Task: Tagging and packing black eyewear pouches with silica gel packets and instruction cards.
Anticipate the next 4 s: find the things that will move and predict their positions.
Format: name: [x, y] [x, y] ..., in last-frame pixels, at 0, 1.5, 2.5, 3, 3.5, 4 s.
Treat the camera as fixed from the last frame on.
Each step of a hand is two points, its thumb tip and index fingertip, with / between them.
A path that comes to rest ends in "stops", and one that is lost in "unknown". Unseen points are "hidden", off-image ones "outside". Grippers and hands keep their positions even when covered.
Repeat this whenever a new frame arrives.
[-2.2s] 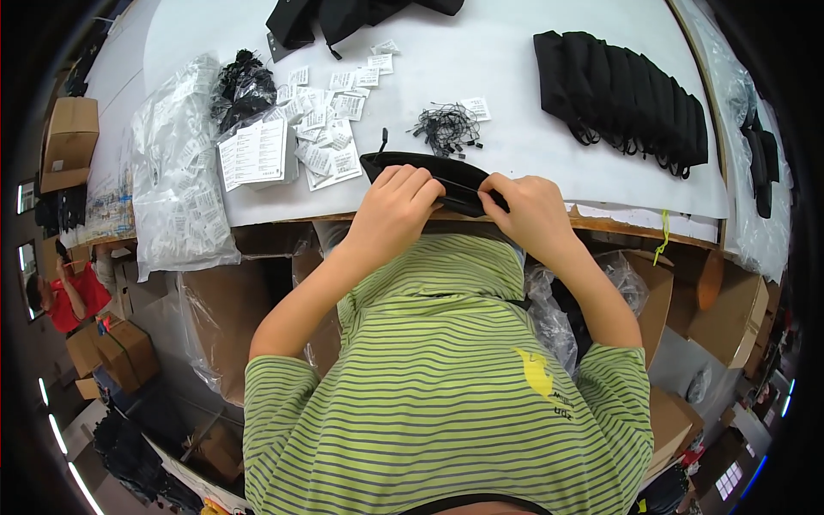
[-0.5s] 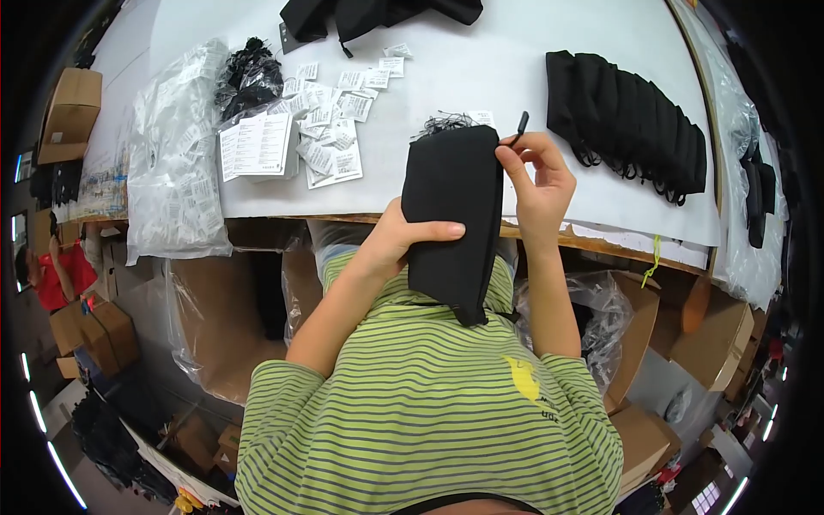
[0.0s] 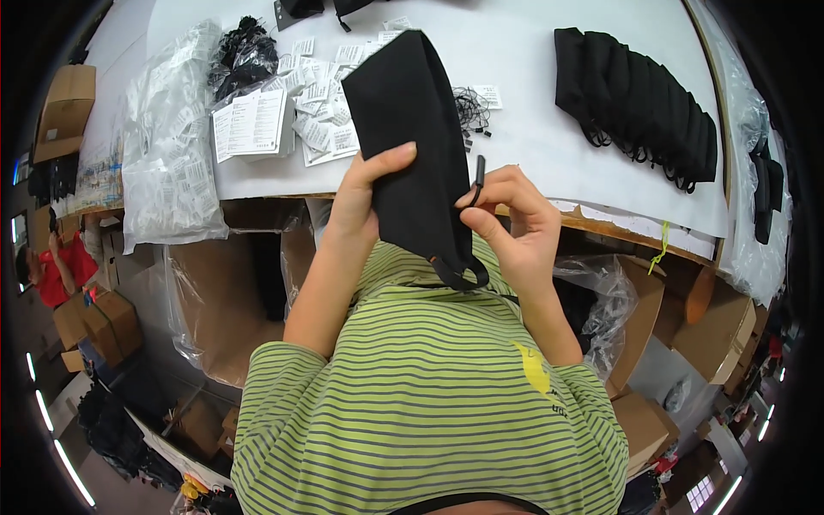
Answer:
black zippered pouch: [412, 148] [446, 211] [721, 156] stops
thin black tag string: hidden hidden hidden hidden [486, 136] [534, 139]
left hand: [407, 150]/[421, 130] [402, 221]/[400, 169] [269, 136]/[252, 115] [235, 121]/[230, 120] [258, 121]/[243, 109] [237, 115]/[227, 113]
right hand: [459, 213]/[472, 208] [515, 211]/[510, 176] [716, 182]/[727, 176] [692, 150]/[699, 144] [497, 142]/[504, 137] [558, 149]/[565, 138]

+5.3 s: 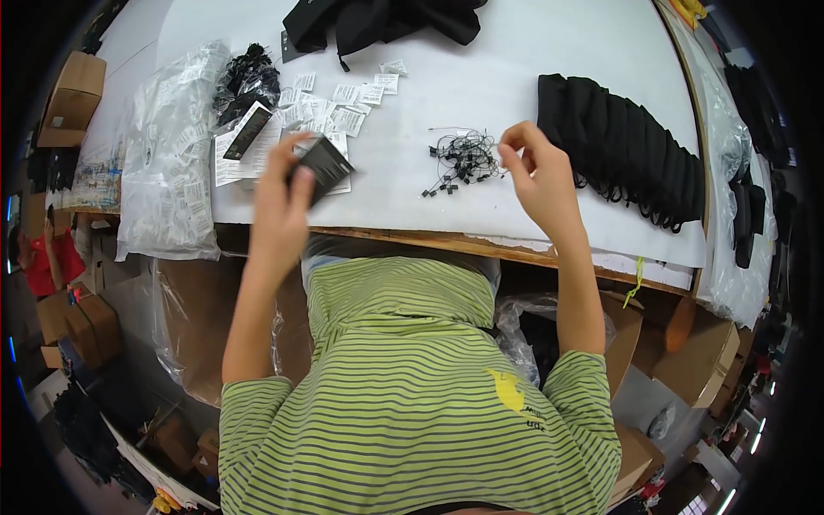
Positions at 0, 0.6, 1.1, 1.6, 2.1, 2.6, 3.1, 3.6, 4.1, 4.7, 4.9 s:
black zippered pouch: hidden hidden hidden hidden hidden outside [392, 108] [391, 127] [381, 130] stops
black zippered pouch: hidden hidden hidden hidden hidden hidden [439, 144] [393, 141] stops
black hang tag with white instruction card: [321, 169] [395, 230] [415, 231] [453, 255] [475, 240] [485, 266] [480, 239] [417, 216] [405, 225] [430, 214] [423, 219]
thin black tag string: [498, 151] [426, 212] [429, 193] [457, 198] [481, 194] [498, 219] [486, 205] [410, 191] [415, 204] [441, 201] [434, 205]
left hand: [305, 168]/[304, 135] [415, 230]/[412, 215] [419, 224]/[421, 202] [448, 203]/[445, 206] [438, 125]/[429, 116] [344, 15]/outside [414, 181]/[432, 143] [402, 201]/[400, 192] [378, 187]/[380, 186] [424, 217]/[420, 214] [422, 221]/[420, 219]
right hand: [502, 147]/[507, 145] [429, 218]/[434, 211] [433, 211]/[437, 208] [460, 205]/[458, 215] [481, 195]/[478, 204] [499, 223]/[496, 228] [485, 214]/[483, 216] [426, 204]/[426, 194] [439, 209]/[443, 198] [459, 194]/[456, 189] [442, 203]/[444, 193]

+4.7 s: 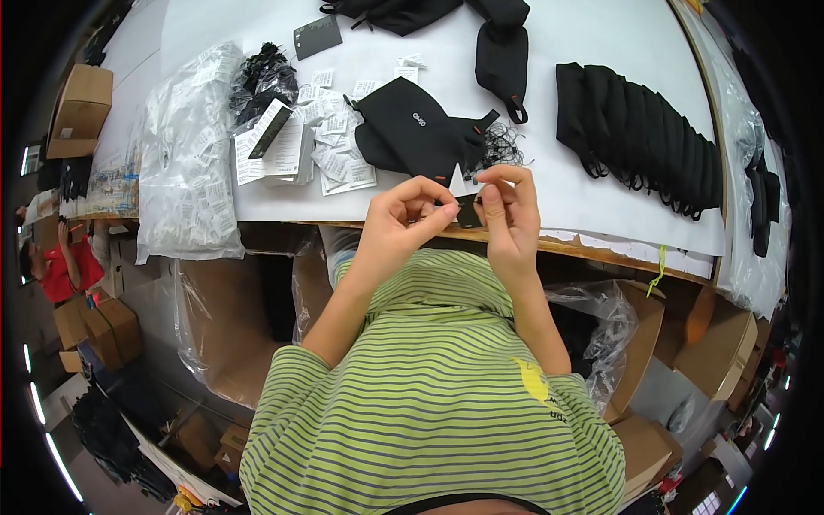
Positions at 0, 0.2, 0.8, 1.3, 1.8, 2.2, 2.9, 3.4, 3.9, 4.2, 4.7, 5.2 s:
black zippered pouch: [412, 126] [412, 126] [412, 126] [409, 124] [430, 173] [418, 188] [414, 168] [396, 167] [435, 249] [439, 274] [439, 261] [438, 270]
black hang tag with white instruction card: [466, 206] [459, 211] [451, 215] [456, 237] [463, 253] [463, 253] [463, 253] [509, 203] [567, 159] [545, 158] [552, 159] hidden
thin black tag string: [469, 193] [462, 197] [454, 206] hidden hidden hidden hidden [479, 167] [518, 199] [507, 236] [520, 213] hidden
left hand: [452, 209]/[449, 206] [451, 213]/[448, 212] [450, 218]/[445, 218] [456, 258]/[454, 248] [396, 187]/[405, 169] [398, 201]/[406, 184] [395, 189]/[392, 170] [376, 196]/[365, 180] [412, 277]/[401, 265] [420, 298]/[410, 287] [410, 280]/[403, 263] [432, 225]/[433, 216]
right hand: [486, 186]/[483, 180] [470, 195]/[471, 186] [459, 203]/[466, 190] [414, 160]/[426, 139] [463, 169]/[463, 160] [457, 183]/[454, 175] [485, 208]/[478, 154] [504, 190]/[491, 173] [566, 155]/[554, 166] [541, 155]/[526, 171] [544, 151]/[536, 163] [453, 283]/[470, 264]

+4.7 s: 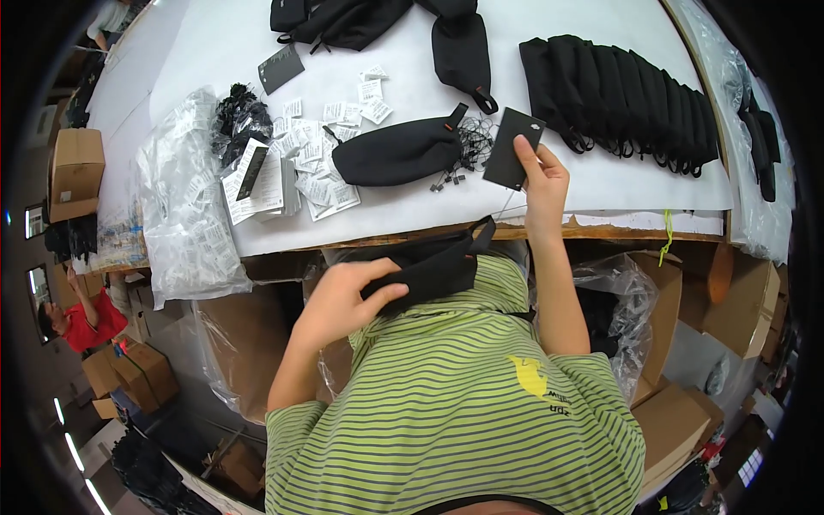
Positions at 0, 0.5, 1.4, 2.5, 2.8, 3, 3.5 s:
black zippered pouch: [425, 270] [423, 281] [395, 187] [394, 210] [364, 192] [362, 194] [369, 178]
left hand: [403, 292]/[396, 276] [416, 235]/[417, 225] [383, 191]/[371, 152] [384, 159]/[399, 154] [352, 146]/[376, 140] [351, 150]/[373, 143] [341, 147]/[362, 140]
right hand: [517, 138]/[512, 152] [445, 289]/[462, 266] [453, 221]/[471, 212] [448, 223]/[453, 214] [437, 258]/[442, 251] [433, 262]/[436, 253] [460, 226]/[457, 196]

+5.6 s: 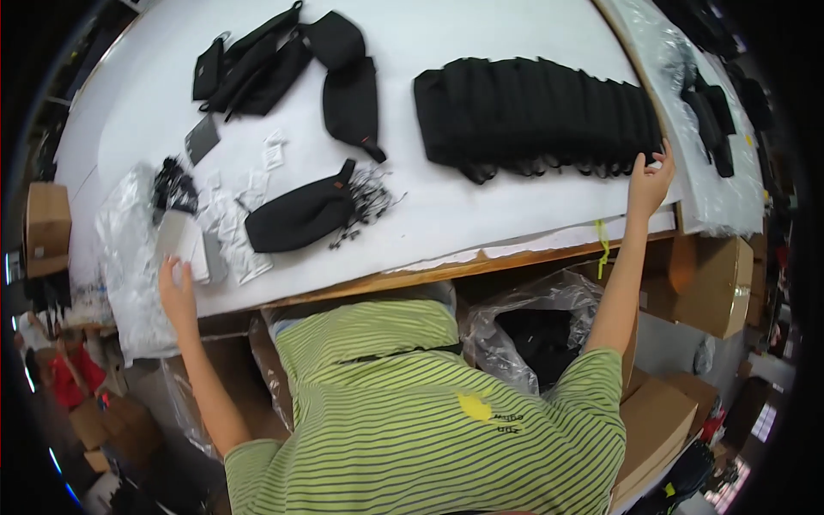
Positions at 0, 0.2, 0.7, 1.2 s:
black hang tag with white instruction card: [180, 241] [179, 233] [193, 238] [216, 263]
thin black tag string: hidden hidden [403, 199] [372, 181]
left hand: [186, 260]/[177, 255] [184, 254]/[163, 249] [179, 240]/[170, 242] [241, 262]/[214, 249]
right hand: [642, 160]/[662, 147] [462, 196]/[460, 185] [414, 195]/[426, 189] [400, 152]/[405, 156]

